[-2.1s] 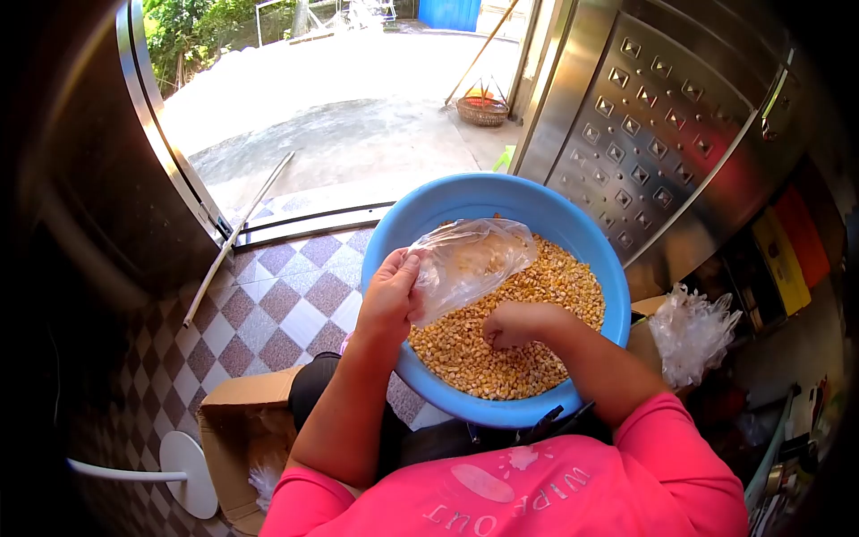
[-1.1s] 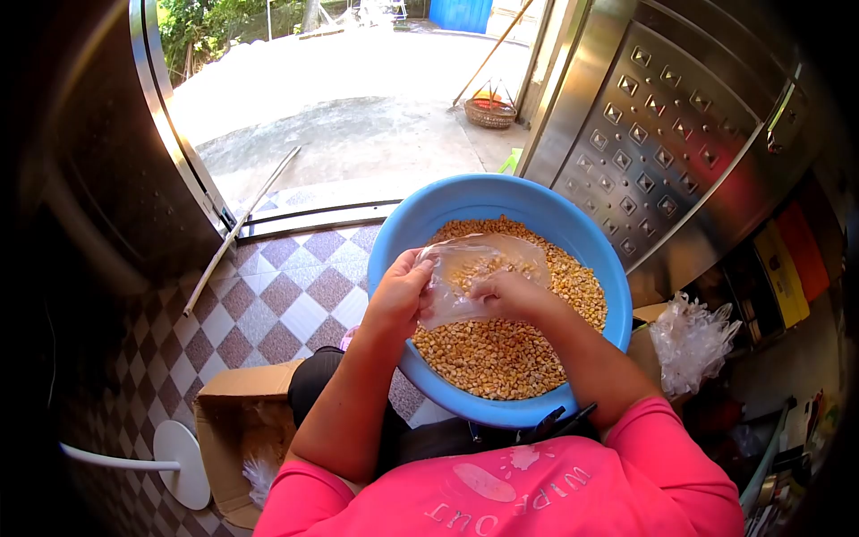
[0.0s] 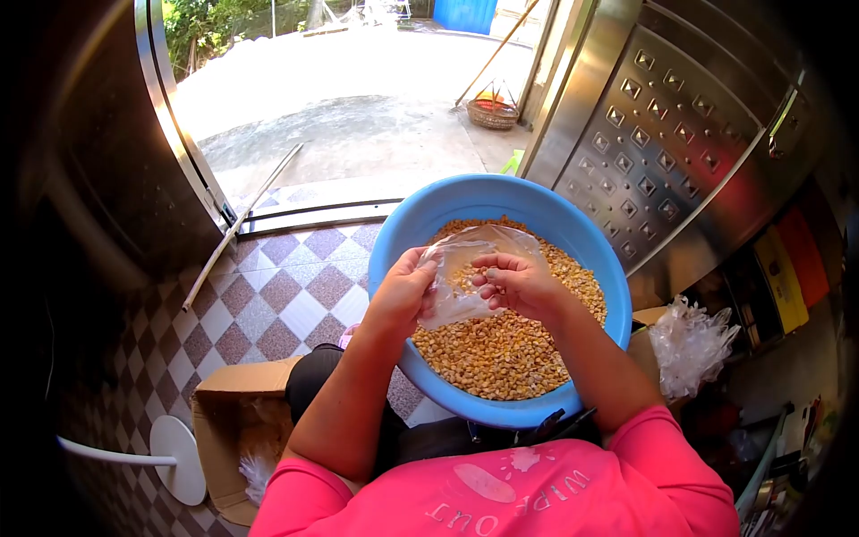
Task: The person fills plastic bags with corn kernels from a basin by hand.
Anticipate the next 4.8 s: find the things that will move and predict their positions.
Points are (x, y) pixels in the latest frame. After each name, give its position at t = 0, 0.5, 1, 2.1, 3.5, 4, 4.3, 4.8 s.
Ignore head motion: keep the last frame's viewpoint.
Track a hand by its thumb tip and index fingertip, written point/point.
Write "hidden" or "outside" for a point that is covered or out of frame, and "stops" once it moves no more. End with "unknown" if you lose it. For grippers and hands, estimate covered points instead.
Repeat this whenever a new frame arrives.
right hand: (488, 279)/(474, 271) (502, 291)/(487, 293) (485, 374)/(477, 371) (496, 321)/(485, 322) (503, 284)/(488, 280) (465, 372)/(449, 365) (486, 369)/(475, 370) (491, 280)/(479, 259)

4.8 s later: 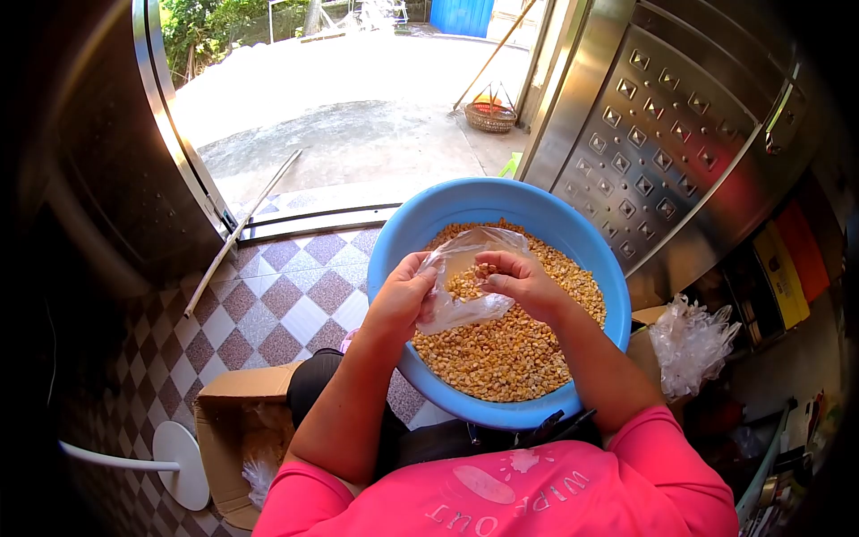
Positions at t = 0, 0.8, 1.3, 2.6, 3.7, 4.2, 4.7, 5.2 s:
right hand: (489, 282)/(476, 262) (484, 384)/(478, 375) (484, 336)/(471, 337) (480, 376)/(465, 373) (493, 322)/(477, 324) (483, 381)/(470, 378) (493, 282)/(478, 267) (506, 267)/(495, 253)

